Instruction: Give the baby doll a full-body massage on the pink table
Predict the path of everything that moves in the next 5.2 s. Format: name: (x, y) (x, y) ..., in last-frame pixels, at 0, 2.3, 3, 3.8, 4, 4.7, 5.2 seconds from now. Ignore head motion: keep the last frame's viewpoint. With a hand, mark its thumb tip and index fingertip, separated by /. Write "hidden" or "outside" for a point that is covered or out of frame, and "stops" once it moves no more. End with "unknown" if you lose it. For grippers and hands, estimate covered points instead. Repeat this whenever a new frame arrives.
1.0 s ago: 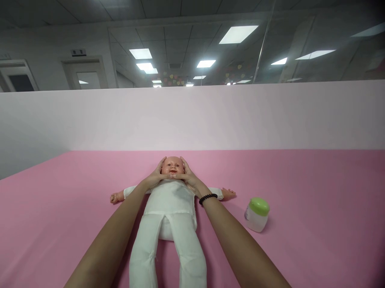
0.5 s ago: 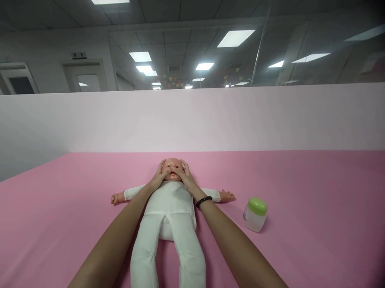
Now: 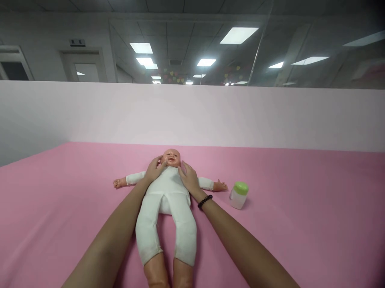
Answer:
baby doll in white outfit: (169, 190) (167, 195) (166, 193) (166, 196) stops
left hand: (167, 161)/(165, 156) (168, 152)/(175, 148) (164, 177)/(160, 170) (161, 178)/(162, 182) (166, 182)/(170, 182) (166, 182)/(170, 185) (164, 181)/(162, 186)
right hand: (177, 167)/(178, 160) (165, 154)/(164, 147) (166, 181)/(176, 169) (173, 180)/(176, 179) (173, 181)/(170, 182) (171, 182)/(170, 186) (170, 180)/(177, 185)

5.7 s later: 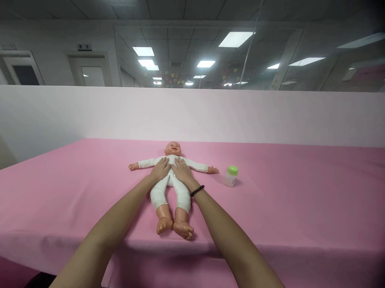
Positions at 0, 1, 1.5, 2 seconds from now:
left hand: (169, 164)/(170, 160) (169, 164)/(169, 167) (169, 164)/(171, 159) (157, 163)/(159, 160)
right hand: (172, 165)/(175, 158) (172, 165)/(173, 165) (171, 164)/(177, 158) (188, 165)/(193, 161)

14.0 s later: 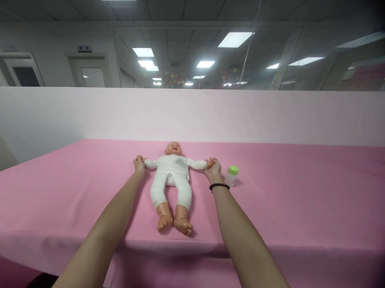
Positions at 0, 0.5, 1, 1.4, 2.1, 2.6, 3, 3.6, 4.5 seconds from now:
left hand: (142, 156)/(142, 160) (140, 156)/(141, 159) (139, 157)/(138, 160) (135, 161)/(133, 163) (172, 209)/(162, 214) (151, 185)/(148, 188) (166, 174)/(163, 176) (151, 191)/(144, 194) (153, 190)/(148, 189)
right hand: (211, 160)/(214, 161) (211, 161)/(214, 162) (210, 160)/(213, 160) (205, 161)/(210, 158) (205, 159)/(208, 157) (199, 156)/(206, 153) (184, 162)/(182, 153) (200, 157)/(207, 155) (201, 156)/(207, 154)

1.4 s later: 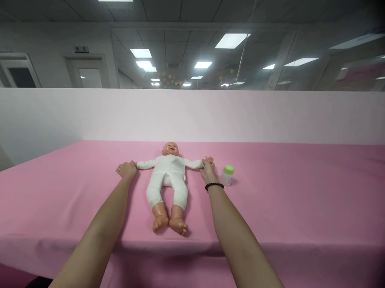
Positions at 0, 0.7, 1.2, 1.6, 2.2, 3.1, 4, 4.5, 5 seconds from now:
left hand: (132, 161)/(130, 163) (168, 209)/(158, 214) (146, 186)/(144, 189) (162, 174)/(159, 176) (146, 191)/(140, 195) (149, 190)/(144, 189) (147, 187)/(141, 189) (152, 187)/(146, 189) (158, 173)/(152, 177)
right hand: (202, 161)/(206, 158) (202, 159)/(205, 157) (195, 156)/(203, 153) (181, 162)/(179, 153) (196, 158)/(204, 155) (197, 157)/(204, 154) (197, 156)/(204, 154) (192, 154)/(199, 150) (186, 156)/(191, 148)

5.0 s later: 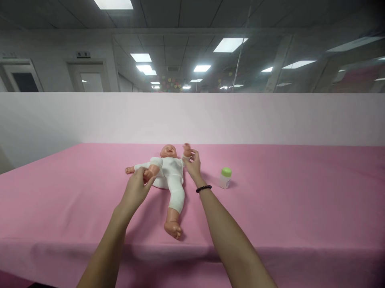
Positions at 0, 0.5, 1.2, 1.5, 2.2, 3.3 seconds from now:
left hand: (154, 176)/(148, 180) (140, 208)/(135, 208) (153, 184)/(148, 187) (137, 205)/(133, 201) (145, 213)/(139, 207) (135, 166)/(129, 165)
right hand: (184, 158)/(189, 151) (196, 162)/(201, 160) (188, 159)/(193, 154) unknown

